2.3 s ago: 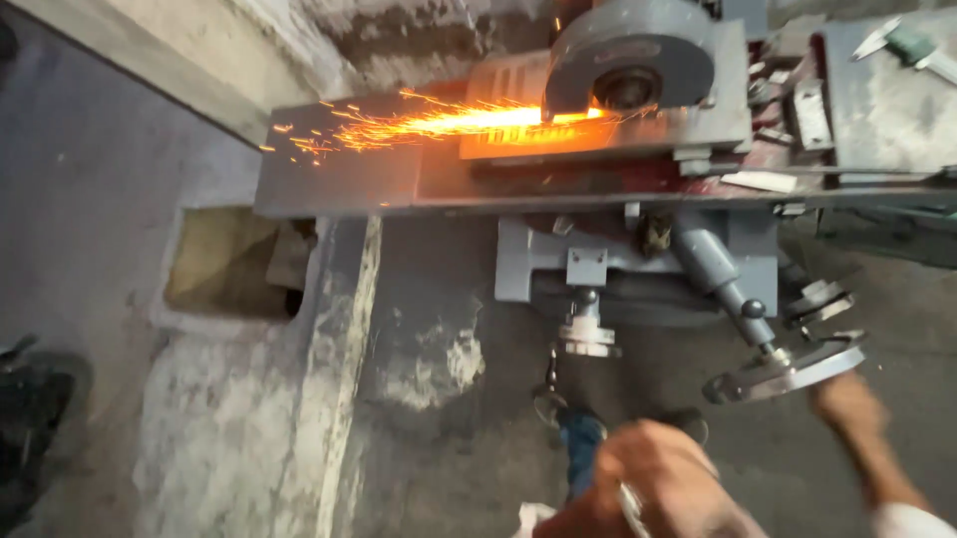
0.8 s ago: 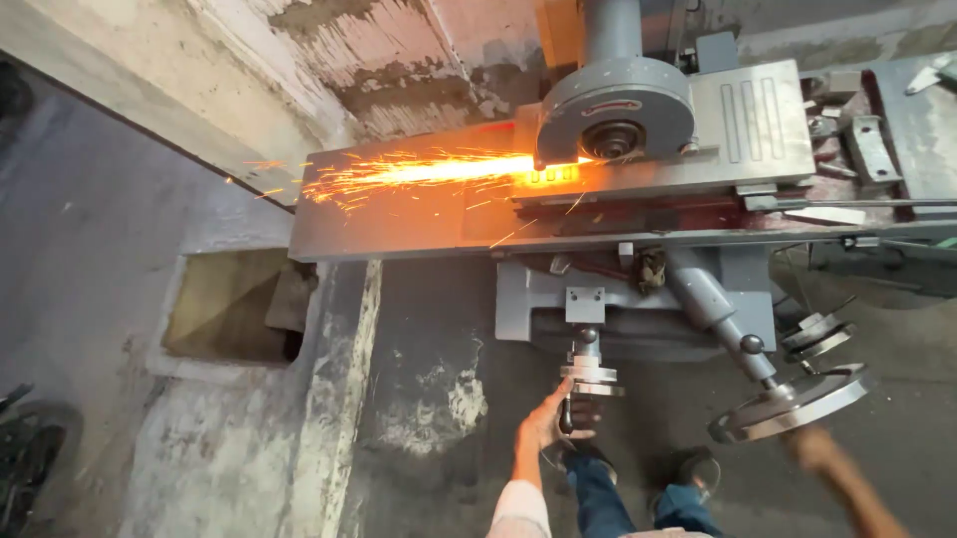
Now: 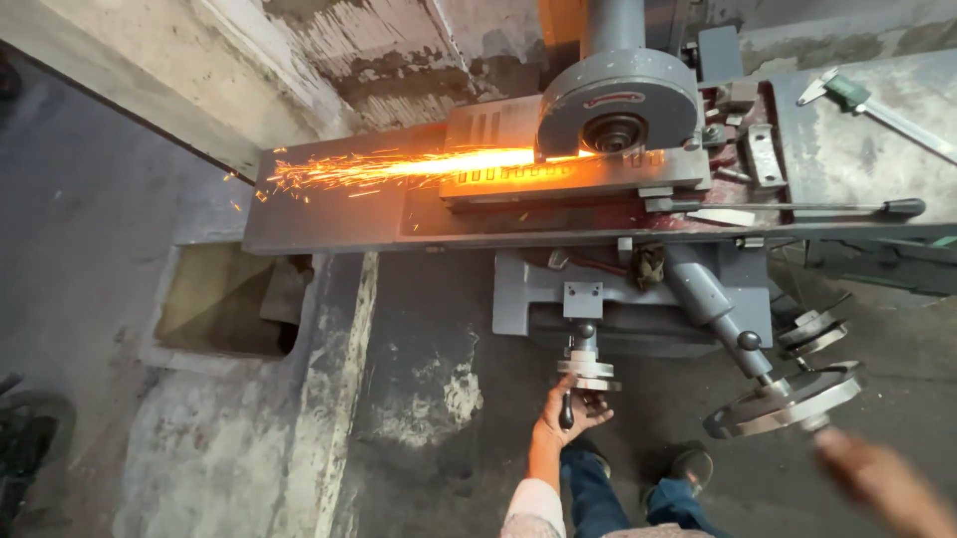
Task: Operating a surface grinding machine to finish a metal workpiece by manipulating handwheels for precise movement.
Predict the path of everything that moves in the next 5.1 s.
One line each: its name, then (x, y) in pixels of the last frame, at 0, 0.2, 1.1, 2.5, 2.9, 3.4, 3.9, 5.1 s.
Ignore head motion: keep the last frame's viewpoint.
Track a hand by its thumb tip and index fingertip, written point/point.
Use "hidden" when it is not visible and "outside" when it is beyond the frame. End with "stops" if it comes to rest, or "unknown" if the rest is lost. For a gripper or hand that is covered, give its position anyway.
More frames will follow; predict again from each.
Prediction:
left hand: (573, 372)/(595, 378) (608, 384)/(605, 382) (602, 381)/(600, 381) (619, 399)/(603, 396) (621, 402)/(604, 398) (615, 393)/(614, 398) (536, 356)/(551, 376) (550, 359)/(552, 363)
right hand: (825, 432)/(830, 460) (726, 452)/(723, 469) (868, 400)/(870, 420) (784, 440)/(775, 466) (867, 397)/(874, 415) (790, 439)/(781, 461) (740, 456)/(754, 484) (775, 435)/(771, 416)

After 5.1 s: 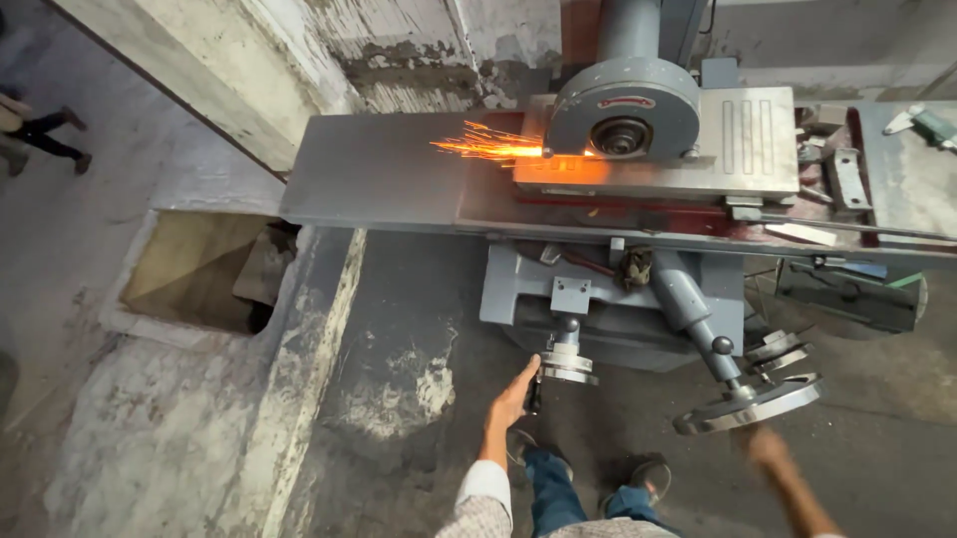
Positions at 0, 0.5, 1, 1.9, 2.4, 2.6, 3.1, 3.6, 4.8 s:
left hand: (533, 359)/(533, 363) (544, 372)/(553, 381) (576, 378)/(560, 381) (580, 378)/(585, 407) (604, 384)/(606, 416) (589, 386)/(595, 420) (532, 363)/(536, 382) (528, 368)/(535, 382) (528, 359)/(560, 387)
right hand: (740, 443)/(737, 425) (764, 436)/(772, 437) (701, 446)/(704, 469) (802, 413)/(811, 417) (851, 410)/(824, 435) (832, 434)/(816, 454) (854, 423)/(851, 437) (836, 412)/(844, 421) (833, 421)/(830, 434)

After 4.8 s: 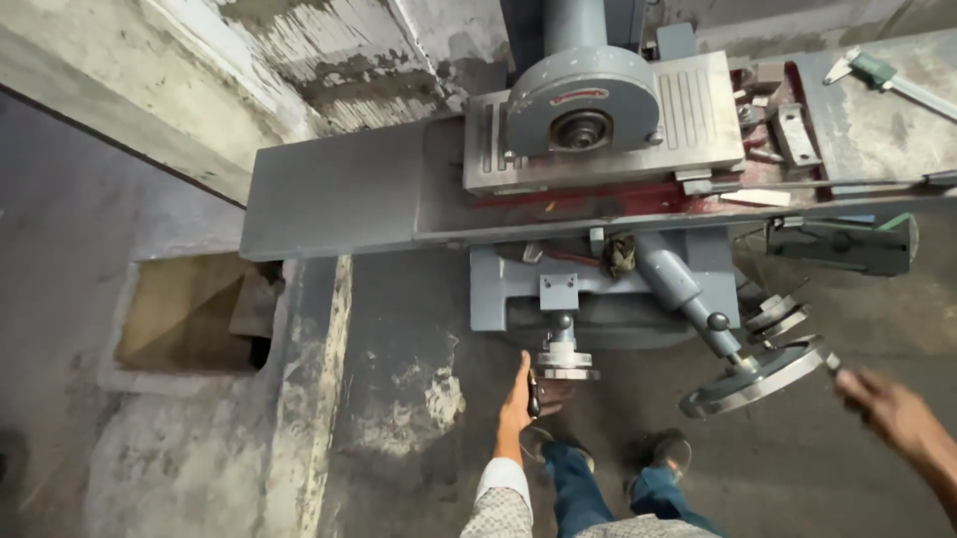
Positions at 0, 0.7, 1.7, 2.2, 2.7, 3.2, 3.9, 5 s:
small cross-feed handwheel: (564, 366) (557, 358) (562, 358) (554, 358) (547, 345) (546, 352) stops
left hand: (523, 353)/(558, 375) (588, 359)/(577, 358) (566, 356)/(577, 363) (594, 360)/(580, 368) (564, 354)/(507, 342) (574, 360)/(504, 350) (572, 374)/(503, 362) (573, 359)/(563, 362)
right hand: (833, 377)/(832, 389) (840, 369)/(823, 396) (837, 353)/(836, 370) (689, 427)/(693, 441) (796, 331)/(828, 307) (761, 325)/(795, 286) (739, 342)/(797, 298) (696, 426)/(682, 416)

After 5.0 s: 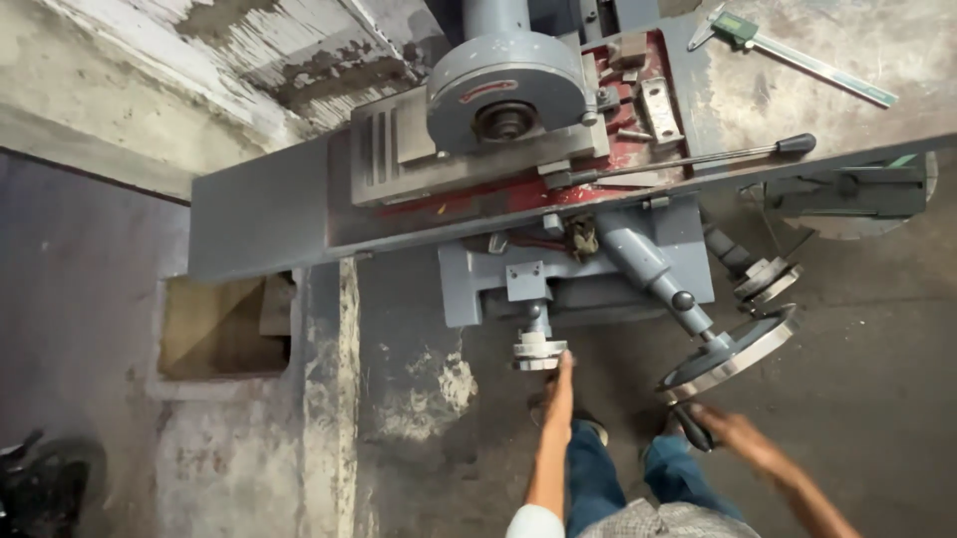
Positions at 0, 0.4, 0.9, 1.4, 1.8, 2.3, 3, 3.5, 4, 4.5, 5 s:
large table traverse handwheel: (728, 357) (715, 344) (750, 342) (728, 351) (734, 348) (746, 348) (753, 363) (763, 351) (761, 360) (752, 355) (748, 358)
small cross-feed handwheel: (540, 356) (540, 349) (547, 343) (539, 355) (560, 340) (557, 350) (568, 357) (565, 351) (561, 360) stops
left hand: (565, 356)/(561, 358) (522, 357)/(576, 366) (586, 367)/(518, 349) (571, 377)/(510, 357) (545, 374)/(540, 356) (541, 372)/(519, 357) (577, 380)/(517, 365) (602, 372)/(550, 363) (598, 345)/(594, 359) (586, 356)/(576, 349) (595, 353)/(593, 359)
right hand: (705, 414)/(693, 403) (692, 398)/(698, 422) (701, 395)/(708, 410) (703, 404)/(703, 419) (817, 356)/(814, 379) (827, 356)/(834, 373) (706, 417)/(711, 433) (815, 347)/(824, 340) (780, 380)/(786, 382) (860, 341)/(846, 374) (831, 351)/(840, 371)

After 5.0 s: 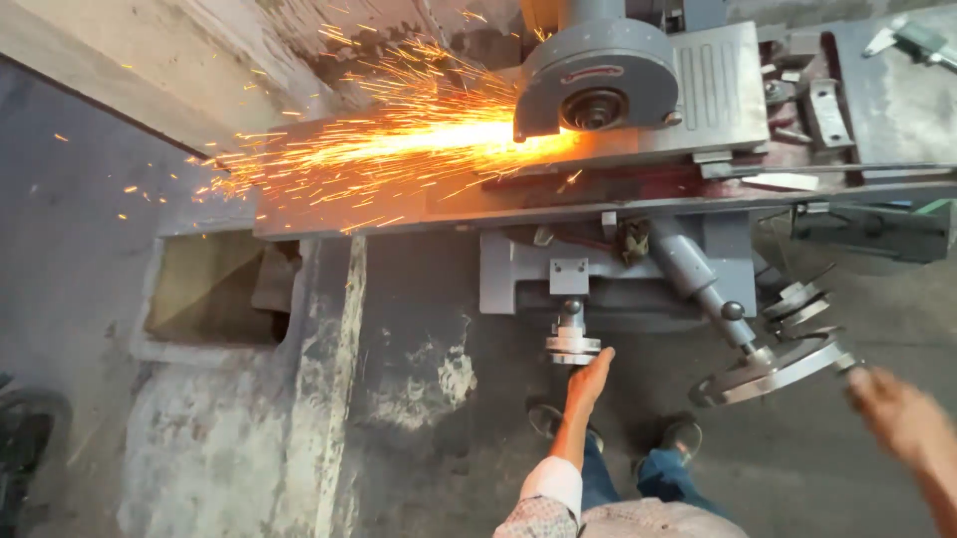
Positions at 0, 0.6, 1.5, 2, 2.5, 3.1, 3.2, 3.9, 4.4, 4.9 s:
large table traverse handwheel: (767, 371) (771, 366) (779, 365) (777, 368) (781, 364) (773, 354) (772, 351) (782, 362) (781, 364) (774, 368)
left hand: (612, 351)/(605, 357) (610, 346)/(602, 350) (592, 334)/(592, 331) (587, 342)/(604, 352) (558, 339)/(609, 359) (564, 344)/(609, 362) (563, 343)/(609, 360) (529, 352)/(533, 350) (591, 365)/(534, 343) (569, 380)/(529, 349)
right hand: (846, 373)/(849, 394) (754, 416)/(756, 445) (872, 356)/(878, 378) (871, 364)/(855, 394) (748, 414)/(753, 407) (816, 354)/(827, 356) (858, 336)/(865, 360) (859, 354)/(877, 365) (859, 352)/(864, 371) (876, 359)/(857, 388)

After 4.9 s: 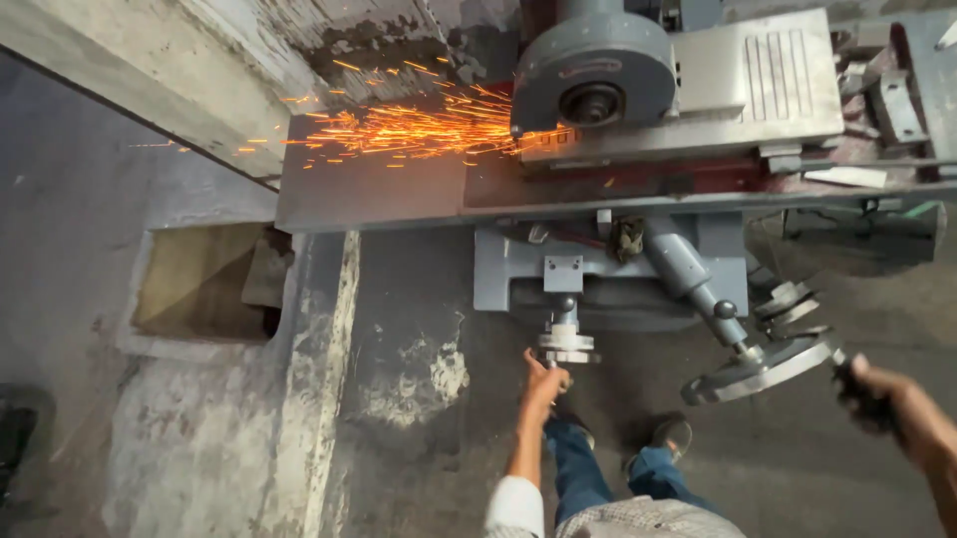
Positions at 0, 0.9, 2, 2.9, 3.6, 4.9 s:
left hand: (558, 379)/(518, 347) (555, 355)/(552, 340) (535, 357)/(530, 343) (570, 368)/(526, 351) (606, 360)/(537, 356) (621, 369)/(579, 374)
right hand: (857, 360)/(839, 388) (718, 410)/(719, 437) (766, 384)/(770, 381) (848, 379)/(829, 402) (854, 340)/(865, 363) (763, 396)/(766, 396)

